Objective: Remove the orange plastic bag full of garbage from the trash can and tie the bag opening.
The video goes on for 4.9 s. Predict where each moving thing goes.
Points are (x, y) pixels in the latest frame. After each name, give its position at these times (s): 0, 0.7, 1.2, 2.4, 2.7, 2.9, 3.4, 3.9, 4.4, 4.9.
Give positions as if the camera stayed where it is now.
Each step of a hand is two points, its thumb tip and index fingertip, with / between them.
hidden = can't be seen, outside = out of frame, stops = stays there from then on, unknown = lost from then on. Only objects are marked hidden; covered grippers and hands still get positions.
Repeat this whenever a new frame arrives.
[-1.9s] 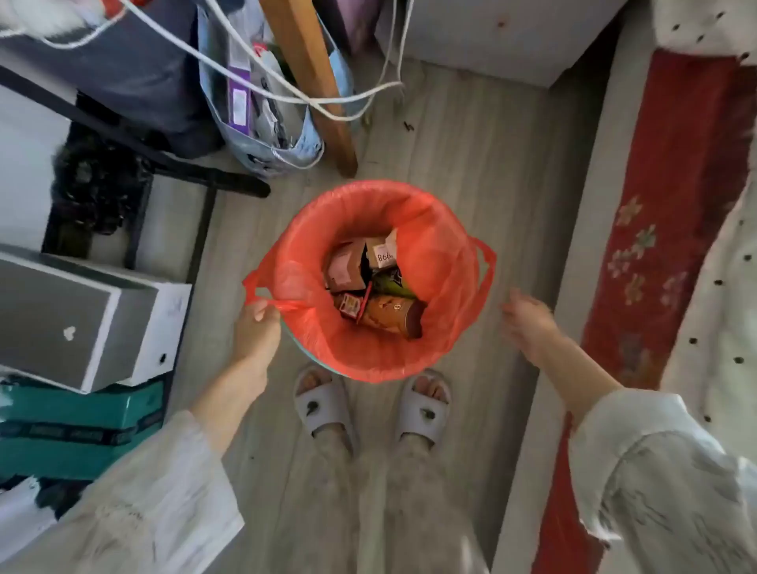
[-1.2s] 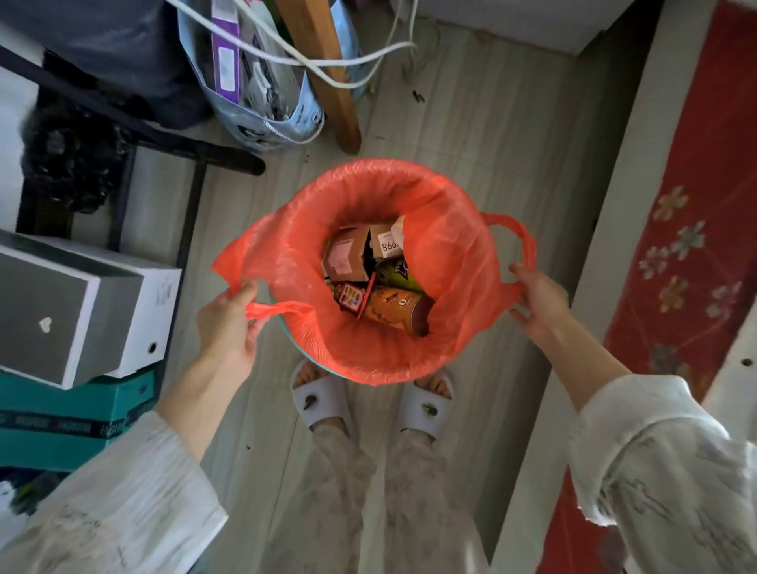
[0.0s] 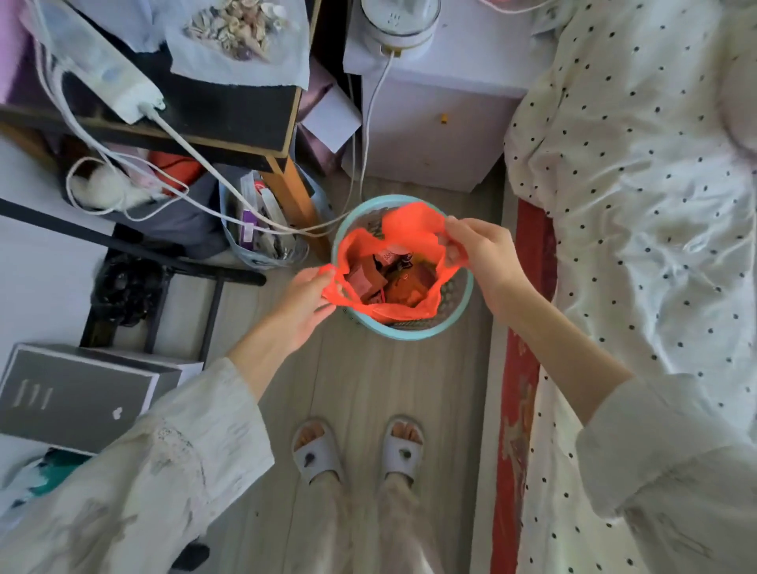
orange plastic garbage bag with cartons and snack packaging: (393, 267) (421, 253) outside (327, 467) (330, 471) (327, 478) (329, 462) (330, 453) (333, 463) (335, 456)
left hand: (336, 276)/(344, 276) (302, 184)/(316, 152) (92, 505)/(116, 517) (295, 419)/(280, 405) (281, 419)/(280, 413) (276, 417)/(274, 418) (296, 415)/(284, 407) (337, 459)/(325, 403) (273, 414)/(285, 431) (260, 405)/(273, 425)
right hand: (443, 222)/(439, 248) (540, 178)/(500, 178) (596, 536)/(518, 482) (364, 419)/(379, 387) (374, 417)/(370, 399) (368, 424)/(383, 417) (375, 427)/(414, 391) (371, 402)/(362, 401) (398, 400)/(383, 411) (386, 400)/(374, 406)

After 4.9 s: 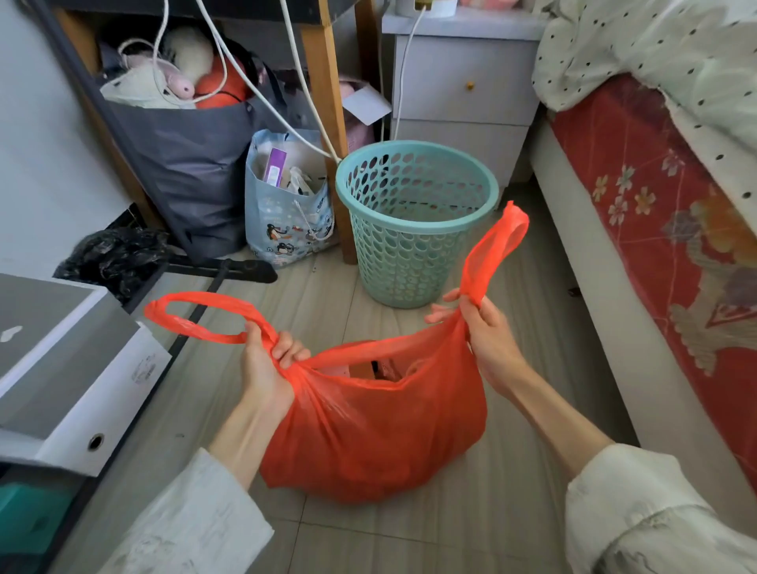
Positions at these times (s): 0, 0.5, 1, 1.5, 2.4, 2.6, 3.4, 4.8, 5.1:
orange plastic garbage bag with cartons and snack packaging: (376, 420) (378, 426) (376, 434) (381, 436) (379, 449) (381, 440) (380, 442) (399, 421) (418, 423)
left hand: (255, 316)/(270, 340) (293, 323)/(308, 334) (317, 345)/(330, 337) (341, 347)/(351, 353) (383, 365)/(378, 388) (358, 356)/(358, 362) (387, 394)/(383, 397) (254, 368)/(227, 349) (262, 357)/(235, 337)
right hand: (460, 294)/(443, 299) (453, 294)/(441, 307) (422, 336)/(416, 343) (422, 350)/(421, 357) (421, 329)/(414, 345) (413, 332)/(410, 351) (425, 352)/(406, 349) (526, 377)/(529, 377) (532, 388)/(536, 383)

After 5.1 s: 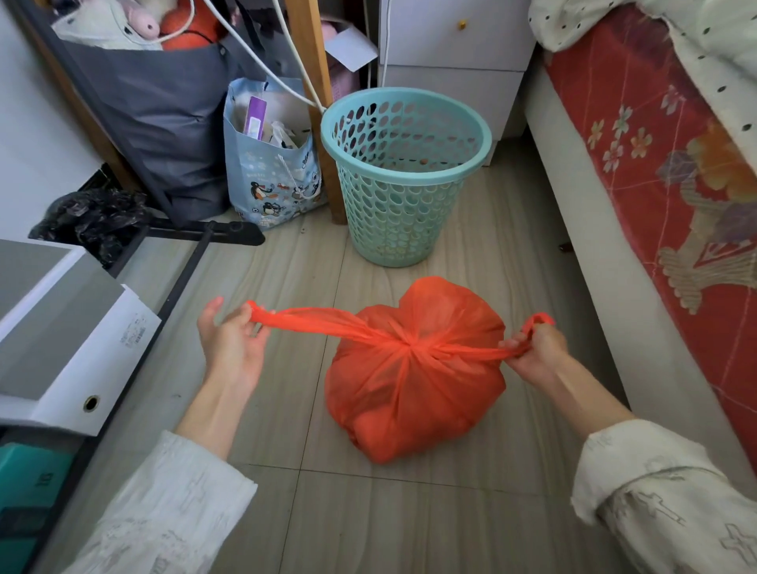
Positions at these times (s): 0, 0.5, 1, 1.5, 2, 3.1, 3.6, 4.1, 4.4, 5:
orange plastic garbage bag with cartons and snack packaging: (412, 372) (413, 373) (406, 372) (405, 374) (412, 379) (403, 389) (402, 389) (409, 391) stops
left hand: (253, 312)/(225, 294) (280, 313)/(254, 314) (276, 303)/(290, 317) (364, 297)/(373, 297) (323, 305)/(335, 320) (356, 277)/(359, 278) (383, 342)/(373, 363) (410, 376)/(405, 403) (379, 349)/(391, 349) (402, 372)/(401, 366)
right hand: (522, 335)/(527, 329) (466, 339)/(471, 354) (460, 301)/(449, 312) (455, 303)/(446, 317) (493, 328)/(488, 338) (365, 349)/(374, 357) (396, 322)/(394, 361) (421, 325)/(418, 344) (409, 339)/(412, 359) (396, 363)/(388, 357)

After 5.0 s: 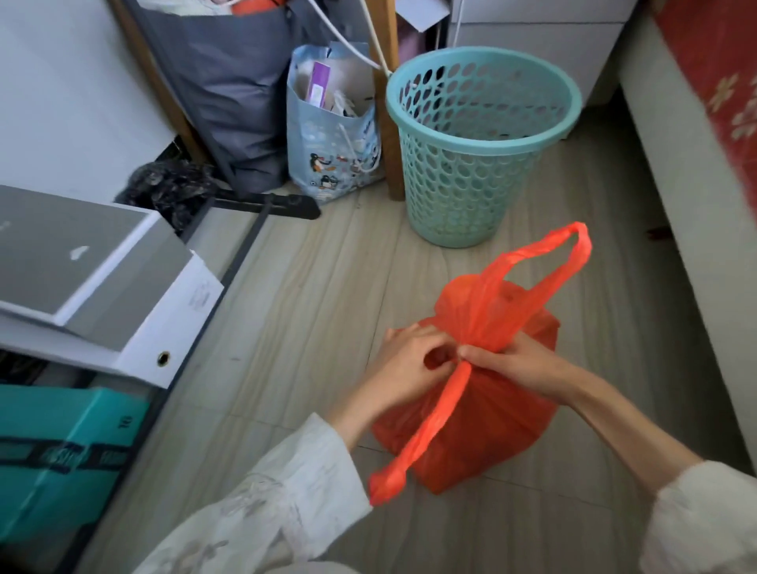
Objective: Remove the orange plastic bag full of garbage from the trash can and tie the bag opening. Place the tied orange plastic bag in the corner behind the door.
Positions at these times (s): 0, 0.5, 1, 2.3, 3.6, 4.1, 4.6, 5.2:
orange plastic garbage bag with cartons and snack packaging: (467, 385) (449, 393) (453, 394) (451, 376) hidden hidden hidden hidden
right hand: (456, 349)/(449, 342) (458, 352)/(455, 344) (462, 348)/(460, 339) (479, 322)/(490, 322) unknown

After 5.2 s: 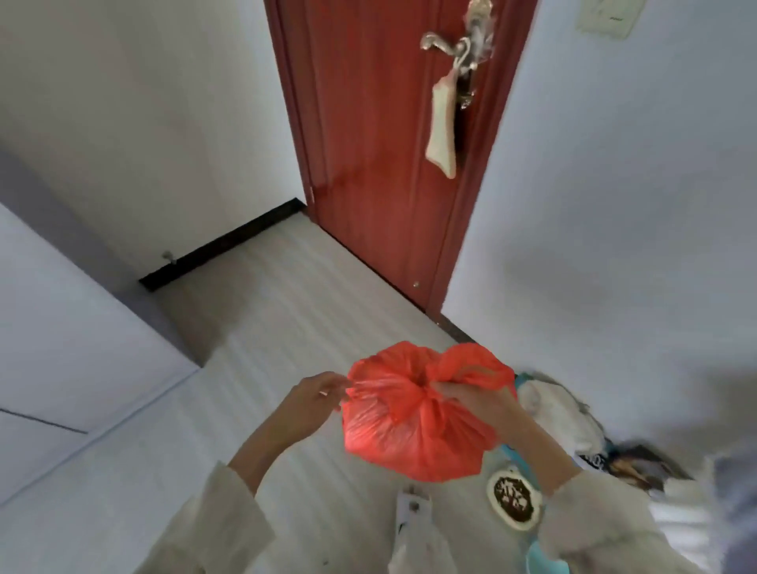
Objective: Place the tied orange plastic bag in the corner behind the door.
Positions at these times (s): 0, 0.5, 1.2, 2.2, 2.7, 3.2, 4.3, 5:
orange plastic garbage bag with cartons and snack packaging: (420, 412) (333, 240) (260, 151) (267, 187) (275, 203) (252, 166) hidden hidden
left hand: (342, 387)/(356, 386) (258, 224)/(272, 221) (211, 142)/(221, 145) (247, 192)/(253, 194) (255, 212)/(261, 214) (233, 179)/(236, 181) (53, 231)/(48, 221) outside
right hand: (437, 390)/(442, 393) (322, 207)/(324, 214) (265, 134)/(267, 144) (279, 185)/(277, 183) (288, 190)/(284, 194) (256, 169)/(255, 174) (26, 183)/(38, 196) outside

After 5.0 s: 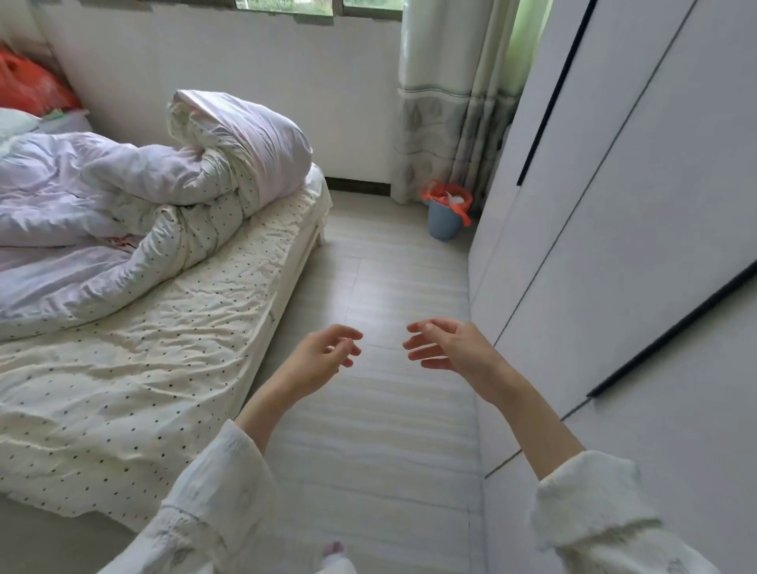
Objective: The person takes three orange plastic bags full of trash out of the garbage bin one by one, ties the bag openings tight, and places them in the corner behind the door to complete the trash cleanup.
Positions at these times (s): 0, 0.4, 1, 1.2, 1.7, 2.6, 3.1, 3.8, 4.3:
left hand: (349, 340)/(365, 337) (330, 207)/(341, 205) (333, 118)/(340, 120) (329, 94)/(335, 94) (304, 66)/(309, 64) (263, 58)/(265, 61) (203, 52)/(204, 54) (128, 49)/(129, 50) (94, 89)/(96, 93)
right hand: (422, 323)/(405, 330) (385, 194)/(374, 202) (370, 113)/(365, 119) (362, 90)/(357, 92) (328, 59)/(324, 64) (273, 45)/(273, 51) (210, 38)/(210, 44) (130, 40)/(130, 45) (100, 68)/(101, 70)

